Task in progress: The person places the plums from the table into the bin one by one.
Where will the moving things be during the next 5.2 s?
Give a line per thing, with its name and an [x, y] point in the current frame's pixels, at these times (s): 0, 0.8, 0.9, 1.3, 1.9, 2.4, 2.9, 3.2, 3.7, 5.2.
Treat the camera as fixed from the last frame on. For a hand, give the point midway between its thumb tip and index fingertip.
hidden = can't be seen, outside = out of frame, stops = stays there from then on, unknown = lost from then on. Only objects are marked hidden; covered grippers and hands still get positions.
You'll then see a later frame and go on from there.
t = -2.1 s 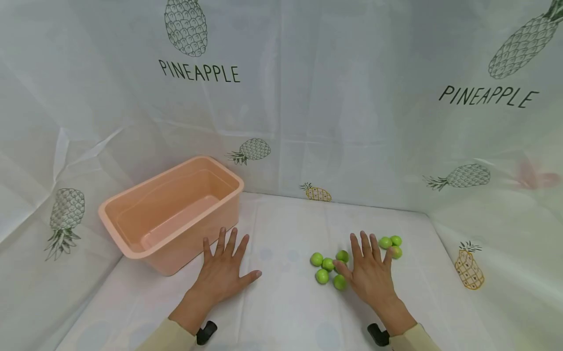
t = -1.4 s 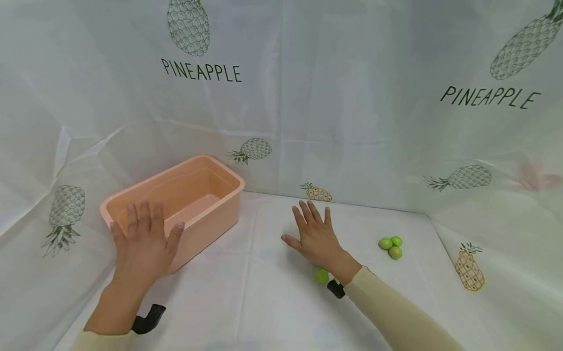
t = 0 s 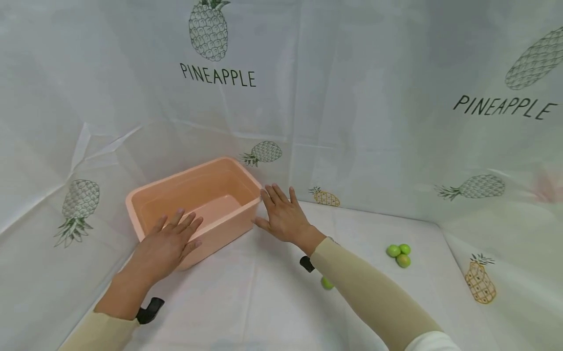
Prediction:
peach plastic bin: [196, 211] [239, 245] [240, 246] [239, 246] [255, 250] [256, 251] stops
green plum: [347, 287] [347, 287] [347, 287] [347, 287] [347, 287] [347, 287] [347, 287] [347, 287] [347, 287] [345, 221]
left hand: [199, 234] [218, 279] [214, 266] [194, 229] [213, 232] [213, 230] [220, 225] [219, 224] [215, 224] unknown
right hand: [258, 205] [291, 254] [296, 248] [302, 237] [318, 237] [321, 238] [327, 238] [347, 241] [363, 282] [348, 226]

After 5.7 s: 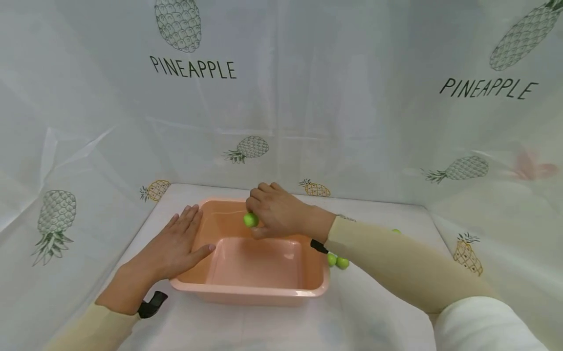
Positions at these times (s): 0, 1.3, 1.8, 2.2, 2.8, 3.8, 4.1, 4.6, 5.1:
green plum: [251, 220] [235, 244] [262, 285] stops
green plum: hidden hidden hidden hidden hidden hidden hidden [332, 259] [342, 235]
right hand: [255, 223] [238, 246] [237, 245] [243, 226] [309, 208] [331, 271] [325, 274] [336, 259] [346, 237]

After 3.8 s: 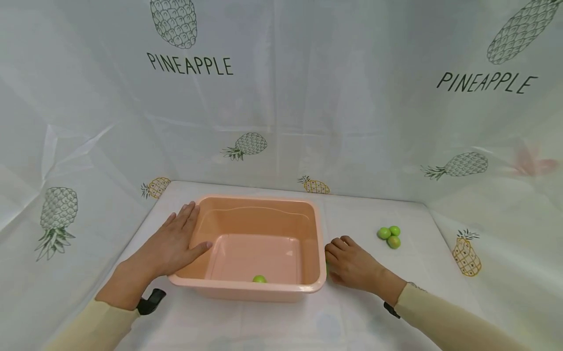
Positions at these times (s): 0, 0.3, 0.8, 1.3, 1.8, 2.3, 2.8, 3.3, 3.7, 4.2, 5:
green plum: hidden hidden [329, 255] [337, 231] [334, 212] [289, 192] [238, 209] [227, 231] [229, 234] [232, 235] [219, 264]
right hand: [329, 267] [323, 270] [334, 255] [344, 233] [346, 212] [304, 192] [250, 211] [236, 233] [237, 236] [240, 234] [258, 196]

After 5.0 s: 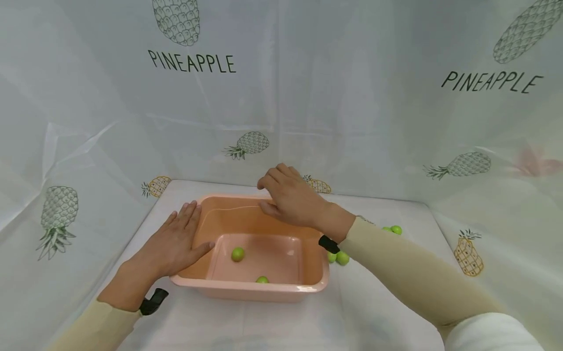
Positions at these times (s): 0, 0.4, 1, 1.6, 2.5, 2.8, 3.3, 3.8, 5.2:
green plum: [344, 247] [344, 247] [344, 247] [344, 247] [345, 242] [354, 232] [355, 222] [354, 212] [243, 201]
right hand: [261, 196] [327, 196] [358, 235] [352, 248] [351, 243] [360, 233] [364, 225] [362, 215] [251, 205]

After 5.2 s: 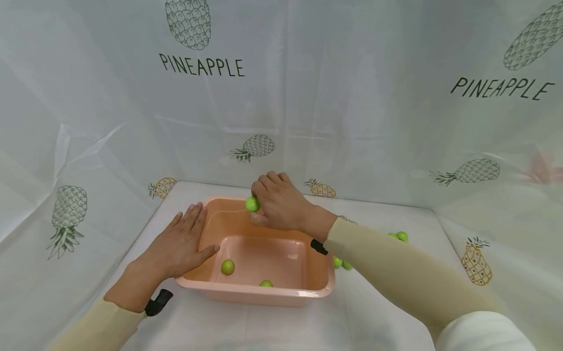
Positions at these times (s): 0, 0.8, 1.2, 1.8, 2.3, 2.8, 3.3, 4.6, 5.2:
green plum: [252, 204] [245, 223] [245, 228] [246, 233] [255, 254] stops
right hand: [258, 207] [248, 227] [249, 233] [248, 236] [250, 234] [255, 218] [307, 193] [356, 265] [362, 262]

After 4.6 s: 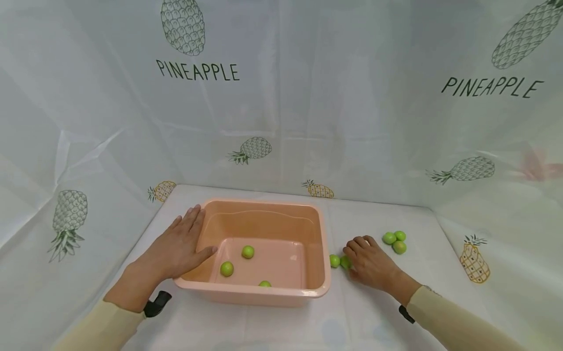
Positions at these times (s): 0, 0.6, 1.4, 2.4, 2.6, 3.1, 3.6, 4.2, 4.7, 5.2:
green plum: [346, 262] [351, 259] [354, 245] [310, 199] [282, 204] [239, 233] [240, 244] [239, 263] hidden hidden
right hand: [353, 264] [359, 261] [363, 250] [316, 204] [289, 208] [243, 235] [242, 247] [244, 245] [256, 218] [323, 198]

